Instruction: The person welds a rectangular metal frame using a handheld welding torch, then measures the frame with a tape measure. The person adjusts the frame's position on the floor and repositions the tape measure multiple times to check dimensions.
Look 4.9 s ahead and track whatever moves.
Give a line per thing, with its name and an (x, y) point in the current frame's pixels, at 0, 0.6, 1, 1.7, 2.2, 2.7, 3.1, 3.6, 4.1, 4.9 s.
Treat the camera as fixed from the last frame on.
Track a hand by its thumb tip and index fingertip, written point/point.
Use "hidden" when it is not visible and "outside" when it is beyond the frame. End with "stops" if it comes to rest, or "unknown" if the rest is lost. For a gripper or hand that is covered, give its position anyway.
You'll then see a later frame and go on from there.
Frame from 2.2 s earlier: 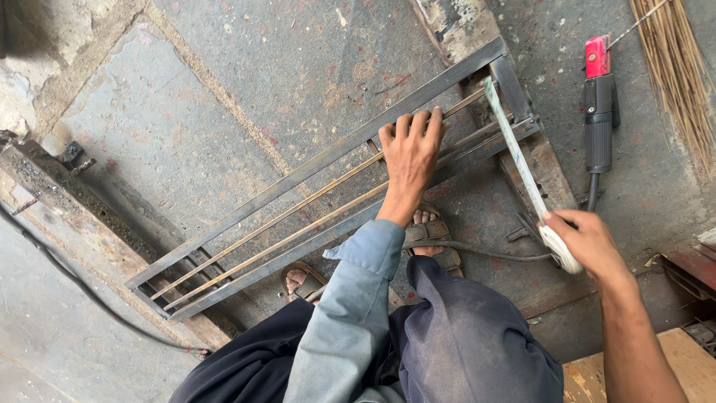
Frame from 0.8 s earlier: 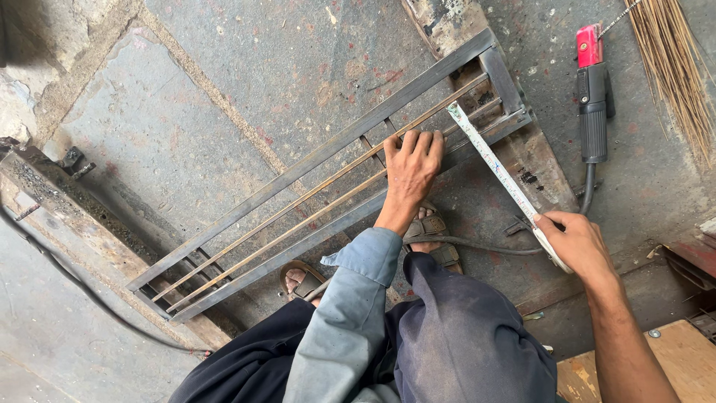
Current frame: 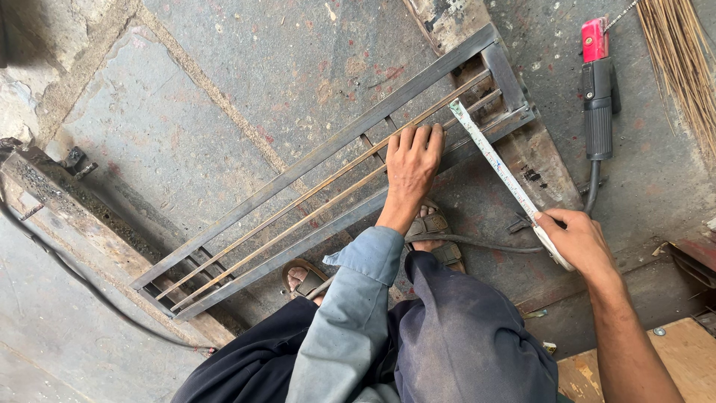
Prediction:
white tape measure: (553, 241) (557, 256) (552, 249) (553, 254) (556, 253) (556, 254) (557, 254) (559, 255) (544, 233) (538, 229)
left hand: (440, 136)/(435, 124) (430, 142)/(436, 116) (430, 141)/(440, 113) (428, 141)/(440, 113) (428, 141)/(441, 112) (430, 140)/(443, 112) (430, 140)/(441, 113) (437, 136)/(438, 114) (422, 124)/(412, 105) (427, 120)/(421, 102)
right hand: (538, 217)/(541, 217) (549, 237)/(553, 237) (545, 230)/(549, 230) (541, 232)/(544, 232) (544, 230)/(548, 228) (542, 232)/(544, 232) (542, 231)/(544, 231) (546, 232)/(548, 231) (534, 208)/(537, 207) (528, 202)/(532, 204)

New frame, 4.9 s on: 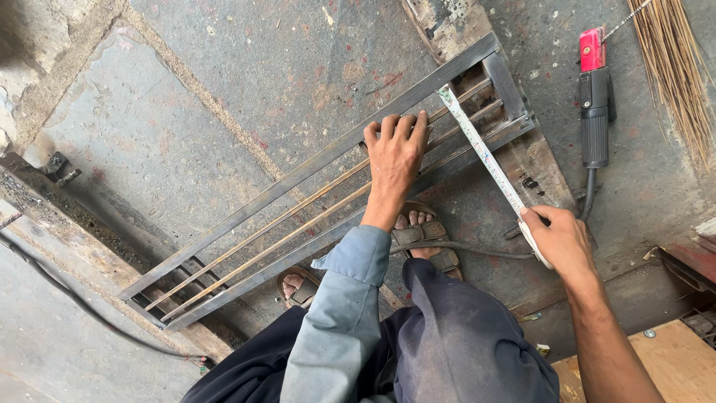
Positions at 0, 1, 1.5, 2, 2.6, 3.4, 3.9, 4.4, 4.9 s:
white tape measure: (535, 237) (536, 235) (537, 238) (543, 237) (527, 227) (529, 238) (539, 283) (547, 287) (541, 283)
thin rusty metal rod: (331, 209) (331, 209) (331, 209) (331, 209) (331, 209) (331, 209) (331, 209) (314, 221) (318, 218)
thin rusty metal rod: (318, 194) (320, 194) (322, 194) (321, 193) (304, 211) (323, 191) (309, 197) stops
left hand: (427, 130)/(421, 112) (424, 132)/(424, 115) (422, 131)/(422, 115) (406, 145)/(389, 124) (246, 263)/(232, 250) (264, 241)/(246, 229) (306, 229)/(317, 214) (361, 212)/(351, 186) (363, 198)/(357, 188)
right hand: (525, 212)/(528, 213) (525, 210)/(526, 214) (524, 211)/(525, 216) (531, 211)/(531, 214) (521, 204)/(518, 207) (527, 234)/(521, 234) (532, 263)/(538, 262) (541, 264)/(547, 262) (533, 257)/(539, 255)

